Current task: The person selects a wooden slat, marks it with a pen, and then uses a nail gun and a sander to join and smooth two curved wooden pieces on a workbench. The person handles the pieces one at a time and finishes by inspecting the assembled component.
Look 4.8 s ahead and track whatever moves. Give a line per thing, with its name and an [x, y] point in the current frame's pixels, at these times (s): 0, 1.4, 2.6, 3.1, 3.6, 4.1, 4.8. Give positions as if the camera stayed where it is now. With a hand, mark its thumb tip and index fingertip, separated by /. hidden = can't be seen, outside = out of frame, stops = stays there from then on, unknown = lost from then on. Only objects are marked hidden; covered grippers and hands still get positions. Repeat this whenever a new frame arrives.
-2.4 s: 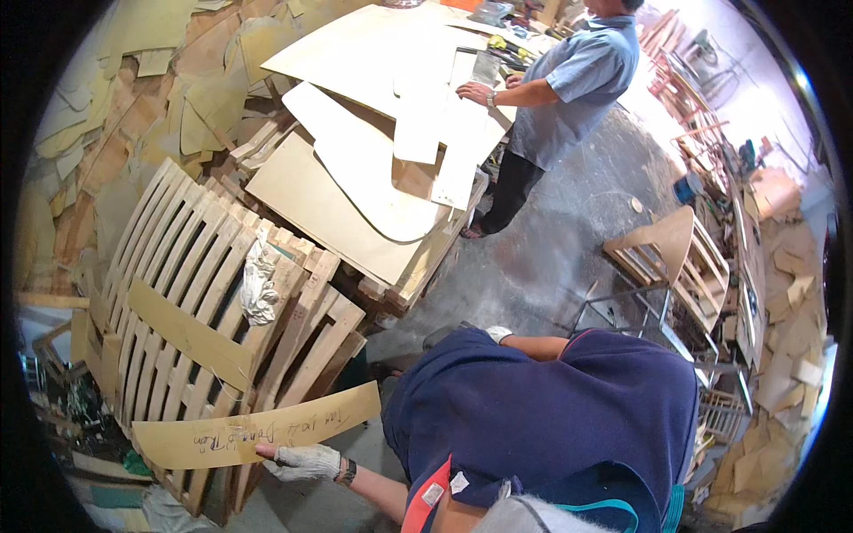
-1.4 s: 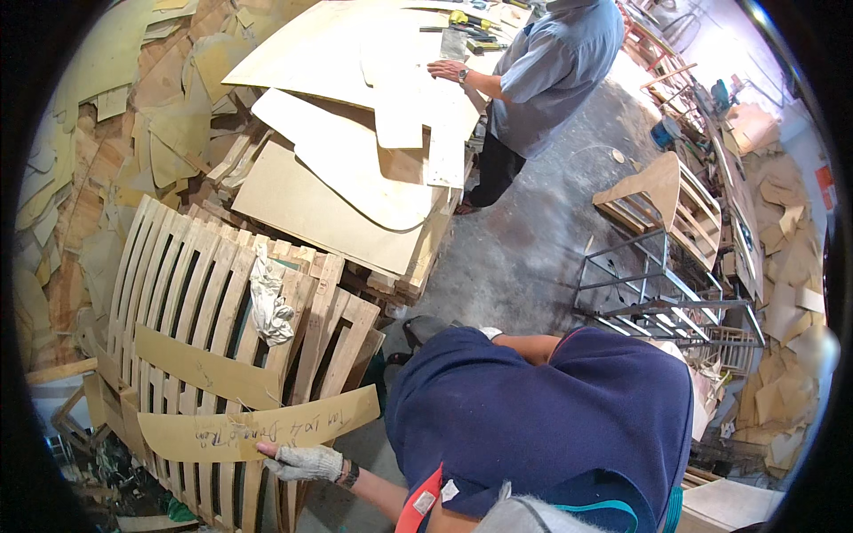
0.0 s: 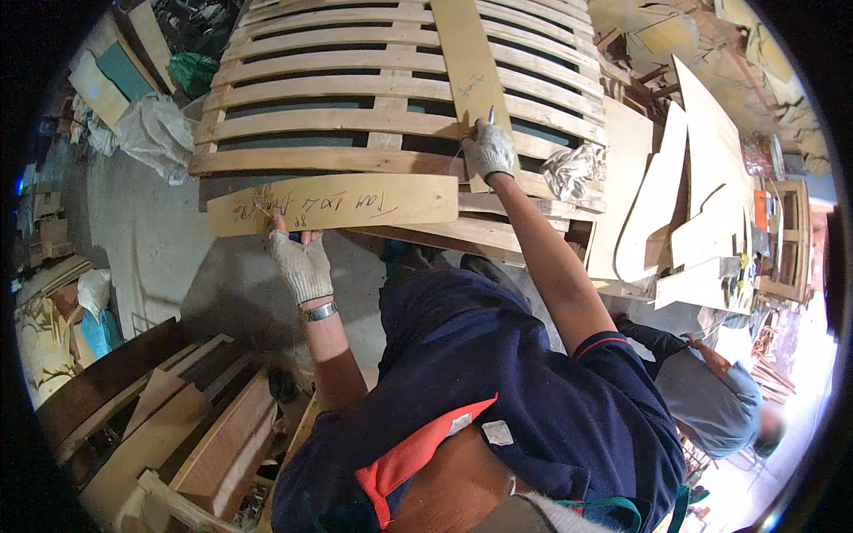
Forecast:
tan cardboard template with large handwriting: [333, 201] [488, 96] [485, 110] [476, 101] [477, 102] [478, 100] [485, 106]
blue and white pen: [490, 117] [523, 197] [498, 189] [497, 189] [514, 182] [516, 175] [519, 167]
left hand: [273, 216]/[284, 213] [514, 168]/[511, 144] [481, 183]/[499, 169] [478, 158]/[471, 151] [478, 155]/[469, 146] [481, 160]/[474, 156] [485, 173]/[489, 162]
right hand: [464, 139]/[474, 135] [531, 185]/[527, 190] [503, 169]/[493, 172] [498, 169]/[491, 160] [499, 169]/[492, 177] [501, 163]/[494, 172] [498, 167]/[491, 168]

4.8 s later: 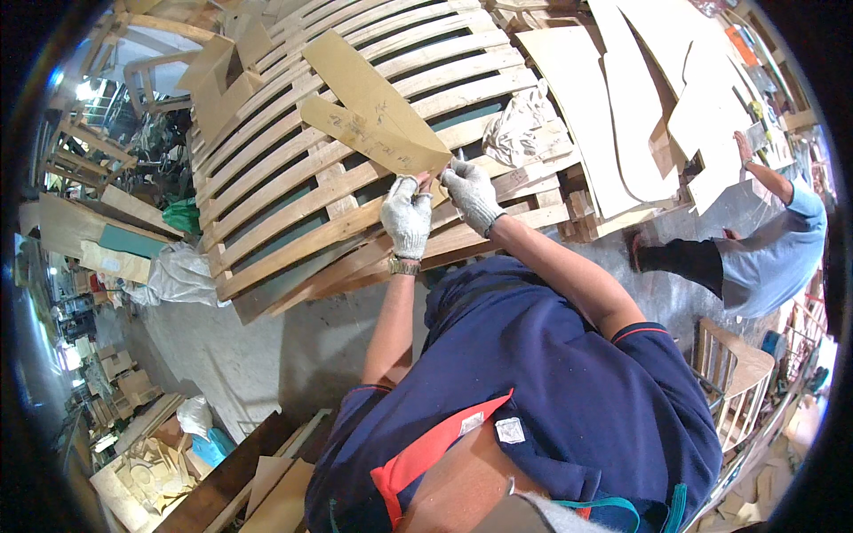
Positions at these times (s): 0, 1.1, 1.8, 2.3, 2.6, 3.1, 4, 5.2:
tan cardboard template with large handwriting: [375, 139] [372, 139] [377, 101] [376, 104] [378, 108] [388, 114] [388, 114] hidden
blue and white pen: [458, 160] [454, 165] hidden hidden hidden [507, 215] [645, 343] [736, 356]
left hand: [426, 187]/[424, 176] [430, 177]/[425, 175] [424, 172]/[421, 175] [401, 177]/[400, 175] [366, 166]/[367, 166] [341, 81]/[335, 85] [616, 289]/[639, 269] [749, 314]/[749, 311]
right hand: [438, 174]/[434, 177] [438, 171]/[442, 183] [443, 169]/[446, 167] [447, 188]/[454, 175] [449, 185]/[459, 176] [476, 228]/[488, 211] [627, 336]/[650, 327] [741, 350]/[739, 348]

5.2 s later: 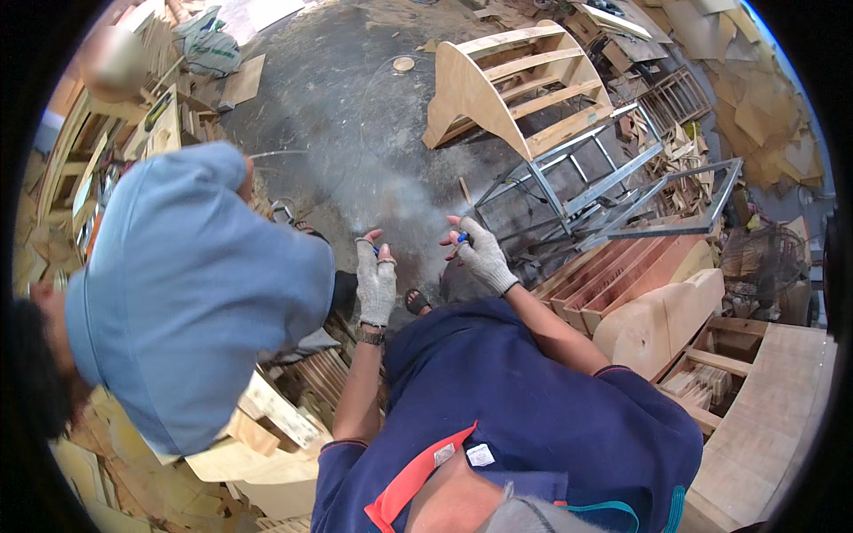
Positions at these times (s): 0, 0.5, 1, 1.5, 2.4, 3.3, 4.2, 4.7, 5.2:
blue and white pen: [464, 237] [440, 101] [413, 43] [426, 4] outside outside hidden hidden hidden
small blue pen cap: [376, 249] [369, 138] [342, 87] outside outside outside hidden hidden hidden
left hand: [386, 248]/[381, 236] [374, 131]/[374, 137] [334, 79]/[343, 88] outside outside outside outside outside outside
right hand: [451, 235]/[448, 220] [432, 96]/[429, 93] [404, 38]/[404, 37] [418, 6]/[421, 3] outside outside unknown

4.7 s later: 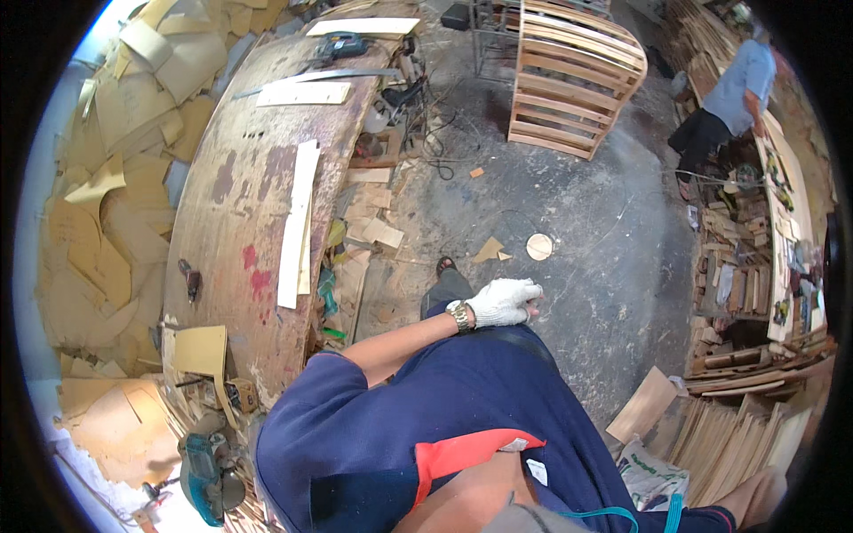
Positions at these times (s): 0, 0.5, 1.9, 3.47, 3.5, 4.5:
metal claw hammer: hidden hidden [377, 10] [432, 188] [430, 188] outside
left hand: [532, 313]/[537, 298] [553, 332]/[559, 322] [384, 129]/[388, 135] [406, 208]/[422, 202] [404, 213]/[420, 205] [386, 114]/[374, 132]

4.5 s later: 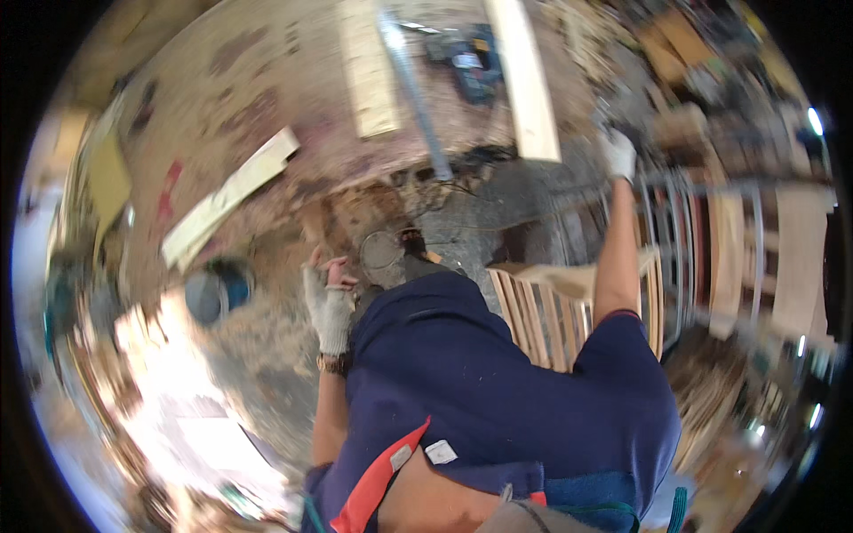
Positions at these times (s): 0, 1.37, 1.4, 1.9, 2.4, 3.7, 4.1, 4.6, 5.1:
teal pneumatic nail gun: hidden hidden hidden [258, 252] [213, 343] [281, 115] [301, 90] stops
curved wooden slat with dark stain: [227, 197] [227, 197] [227, 197] [227, 197] [227, 197] [227, 209] [249, 214] [191, 215] [177, 223]
curved pale wooden slat: [197, 244] [197, 244] [197, 244] [197, 244] [197, 244] [276, 149] [290, 156] [192, 151] [180, 212]
curved pale wooden slat: [368, 67] [368, 67] [368, 67] [368, 67] [368, 67] [368, 67] [368, 67] [377, 48] [226, 196]
left hand: [335, 263]/[320, 246] [242, 257]/[230, 261] [241, 254]/[230, 257] [254, 257]/[253, 250] [224, 331]/[225, 333] [260, 189]/[244, 156] [247, 217]/[234, 181] [190, 213]/[172, 202] [158, 238]/[141, 233]
right hand: [595, 130]/[602, 130] [526, 262]/[538, 258] [522, 270]/[533, 265] [404, 296]/[414, 273] [249, 300]/[221, 265] [302, 162]/[318, 135] [306, 128]/[324, 108] [391, 110]/[411, 88] [309, 174]/[282, 155]

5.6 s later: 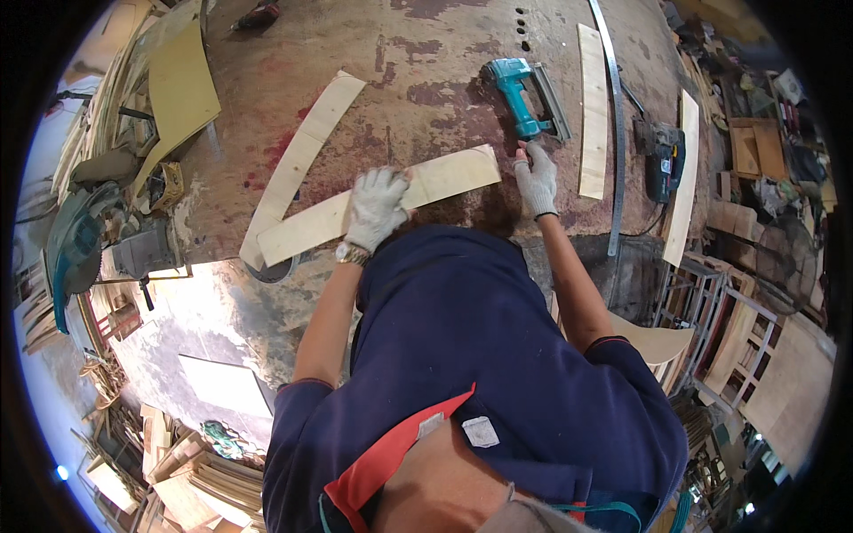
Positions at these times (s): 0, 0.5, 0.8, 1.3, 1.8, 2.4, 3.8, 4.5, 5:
teal pneumatic nail gun: [522, 97] [522, 97] [522, 97] [522, 97] [522, 97] [522, 97] [522, 97] [520, 91] [522, 175]
curved wooden slat with dark stain: [380, 204] [395, 193] [385, 213] [388, 200] [395, 216] [394, 217] [403, 212] [395, 206] [406, 187]
left hand: [412, 212]/[407, 173] [320, 214]/[291, 208] [291, 235]/[266, 233] [292, 247]/[278, 239] [313, 290]/[295, 268] [304, 289]/[296, 271] [312, 269]/[305, 267] [295, 261]/[293, 257] [305, 234]/[292, 239]
right hand: [515, 152]/[518, 144] [503, 174]/[509, 170] [491, 199]/[495, 191] [502, 175]/[504, 166] [504, 183]/[502, 173] [506, 186]/[503, 176] [501, 169]/[505, 168] [504, 103]/[524, 64] [515, 181]/[531, 158]

